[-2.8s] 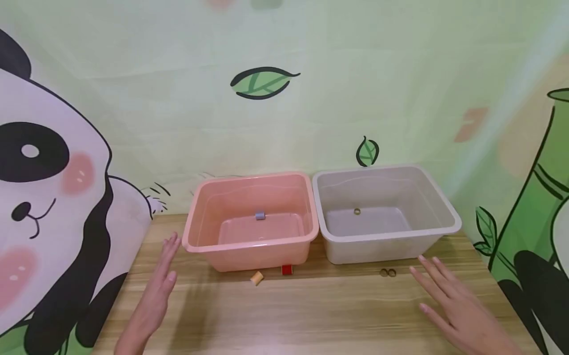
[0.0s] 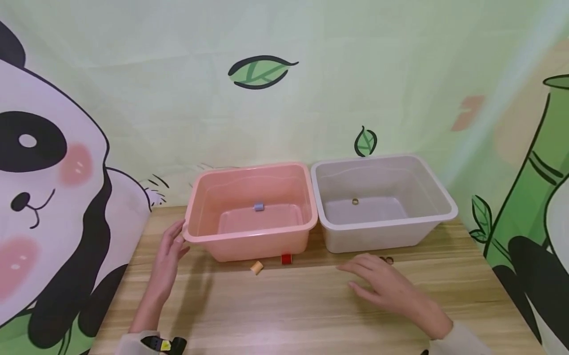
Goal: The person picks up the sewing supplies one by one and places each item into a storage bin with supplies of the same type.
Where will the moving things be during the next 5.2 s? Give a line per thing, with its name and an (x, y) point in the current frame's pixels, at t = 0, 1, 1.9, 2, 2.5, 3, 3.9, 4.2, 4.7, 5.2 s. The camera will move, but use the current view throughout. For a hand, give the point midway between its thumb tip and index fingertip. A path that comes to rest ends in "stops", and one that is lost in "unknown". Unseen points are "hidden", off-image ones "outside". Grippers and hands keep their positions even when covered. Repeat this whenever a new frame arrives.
right hand: (336, 267) (318, 262) (311, 259) (310, 259) (305, 258) (300, 256) (291, 255) (290, 255) (287, 256) (285, 255)

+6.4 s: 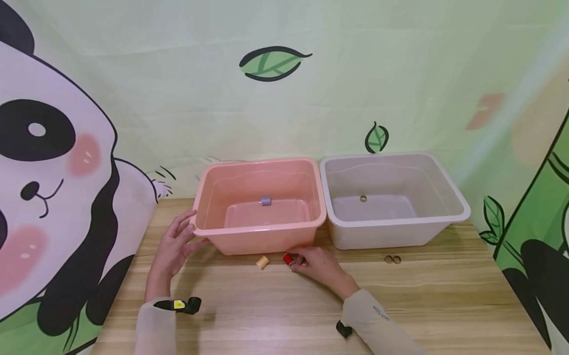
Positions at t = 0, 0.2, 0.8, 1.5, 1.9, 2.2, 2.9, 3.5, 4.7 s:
red thread spool: (288, 259) (288, 262) (288, 265) (294, 264) (296, 263) stops
right hand: (285, 253) (285, 255) (285, 259) (290, 258) (291, 258) (293, 257) (297, 258) (295, 255) (295, 253)

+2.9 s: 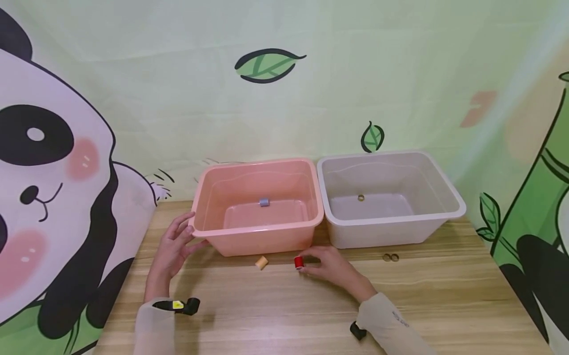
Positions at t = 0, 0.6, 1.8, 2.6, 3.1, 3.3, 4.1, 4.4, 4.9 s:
red thread spool: (299, 262) (296, 260) (295, 260) (295, 255) (296, 253) (297, 251) (297, 242) (297, 244) (295, 237)
right hand: (296, 258) (294, 255) (293, 253) (292, 251) (292, 249) (293, 248) (292, 237) (292, 238) (291, 232)

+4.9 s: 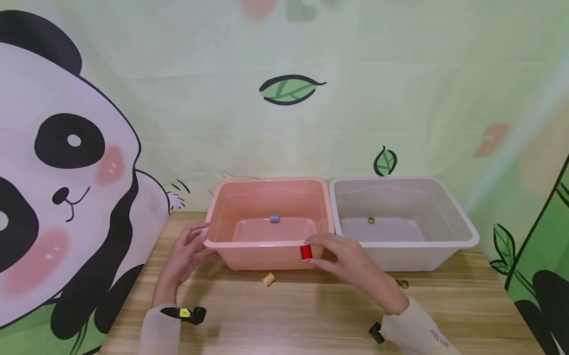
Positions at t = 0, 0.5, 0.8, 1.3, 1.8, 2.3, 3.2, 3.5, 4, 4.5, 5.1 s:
red thread spool: (306, 252) (307, 246) (309, 243) (310, 238) (310, 233) (310, 228) (311, 219) (308, 216) (306, 207) (307, 196) (305, 185)
right hand: (302, 248) (304, 243) (306, 240) (305, 234) (306, 230) (306, 225) (307, 219) (304, 215) (303, 207) (304, 196) (302, 188)

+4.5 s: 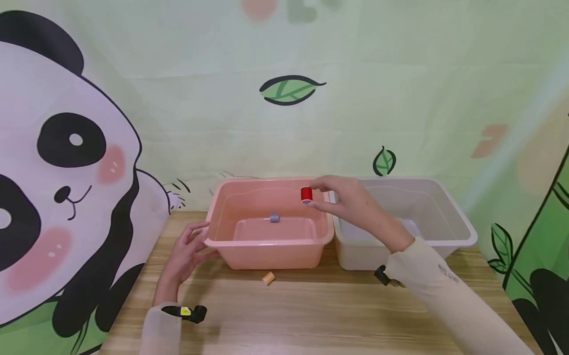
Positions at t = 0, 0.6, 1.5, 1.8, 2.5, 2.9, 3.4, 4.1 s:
red thread spool: (307, 195) (305, 185) (304, 187) (304, 181) (298, 181) (294, 178) stops
right hand: (304, 195) (302, 187) (298, 188) (297, 182) (292, 181) (289, 179) stops

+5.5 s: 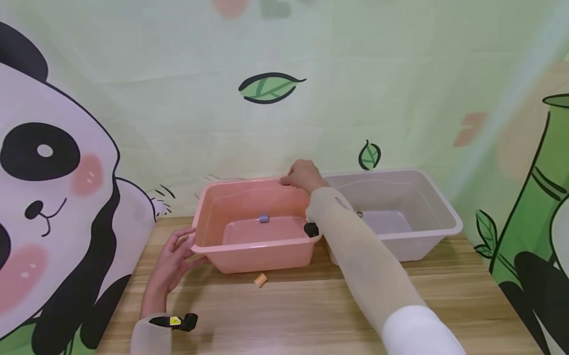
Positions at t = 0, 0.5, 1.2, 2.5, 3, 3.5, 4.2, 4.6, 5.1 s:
right hand: (281, 182) (280, 185) (281, 180) (280, 182) (285, 186) (291, 189) (296, 199) (302, 210) (305, 231)

